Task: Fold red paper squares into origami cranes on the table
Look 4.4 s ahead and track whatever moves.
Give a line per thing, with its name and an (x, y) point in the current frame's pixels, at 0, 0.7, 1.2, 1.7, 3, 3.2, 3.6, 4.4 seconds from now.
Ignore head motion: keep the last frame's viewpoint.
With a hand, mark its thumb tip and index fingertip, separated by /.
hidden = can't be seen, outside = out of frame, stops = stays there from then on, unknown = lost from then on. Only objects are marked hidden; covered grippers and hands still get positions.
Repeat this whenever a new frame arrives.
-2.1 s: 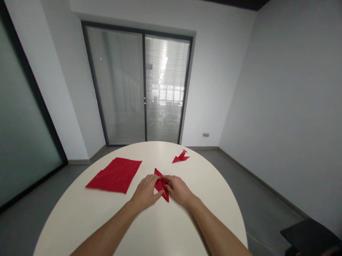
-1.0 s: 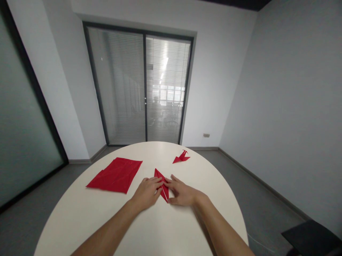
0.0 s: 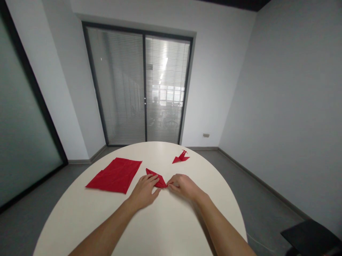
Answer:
partly folded red origami paper: (158, 180) (161, 183) (162, 188) (162, 187) (159, 182) stops
left hand: (159, 189)/(161, 180) (157, 181)/(160, 180) (161, 186)/(161, 184) (156, 180)/(156, 184) (158, 189)/(158, 177) (160, 189)/(163, 177) (161, 190)/(163, 180) (157, 183)/(158, 185)
right hand: (171, 185)/(166, 185) (174, 177)/(172, 168) (171, 183)/(170, 184) (171, 185)/(173, 189) (161, 194)/(162, 180) (162, 193)/(162, 179) (166, 189)/(162, 190) (170, 185)/(165, 185)

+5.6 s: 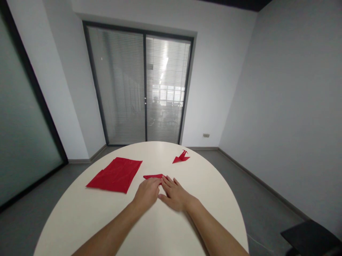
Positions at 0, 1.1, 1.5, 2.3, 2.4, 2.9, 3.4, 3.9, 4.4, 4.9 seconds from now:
left hand: (156, 188)/(163, 183) (162, 191)/(164, 181) (164, 192)/(167, 185) (164, 193)/(167, 187) (164, 193)/(168, 186) (162, 191)/(169, 186) (160, 190)/(168, 188) (160, 188)/(164, 190) (157, 186)/(162, 186) (156, 186)/(161, 185)
right hand: (159, 196)/(159, 180) (173, 186)/(165, 182) (170, 187)/(167, 188) (168, 184)/(170, 186) (169, 185)/(169, 186) (169, 187)/(164, 185) (169, 186)/(165, 187) (168, 184)/(166, 188) (168, 182)/(165, 184) (167, 184)/(165, 181)

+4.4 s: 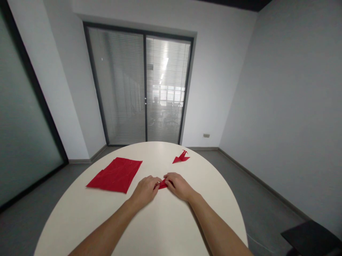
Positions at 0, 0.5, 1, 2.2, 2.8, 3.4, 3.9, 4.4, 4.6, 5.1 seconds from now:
right hand: (167, 182)/(165, 184) (167, 184)/(165, 180) (167, 186)/(165, 185) (169, 184)/(165, 184) (172, 185)/(169, 180) (167, 190)/(165, 176) (169, 185)/(167, 185) (169, 186)/(167, 185) (168, 185)/(165, 186) (171, 187)/(164, 188)

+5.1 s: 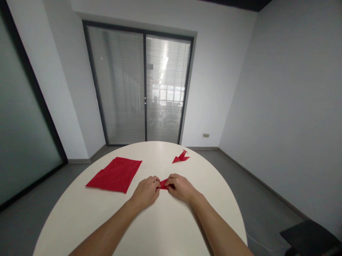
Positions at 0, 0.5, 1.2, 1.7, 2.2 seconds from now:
right hand: (171, 187)/(164, 188) (168, 186)/(163, 183) (167, 181)/(165, 183) (167, 180)/(163, 181) (161, 189)/(158, 180)

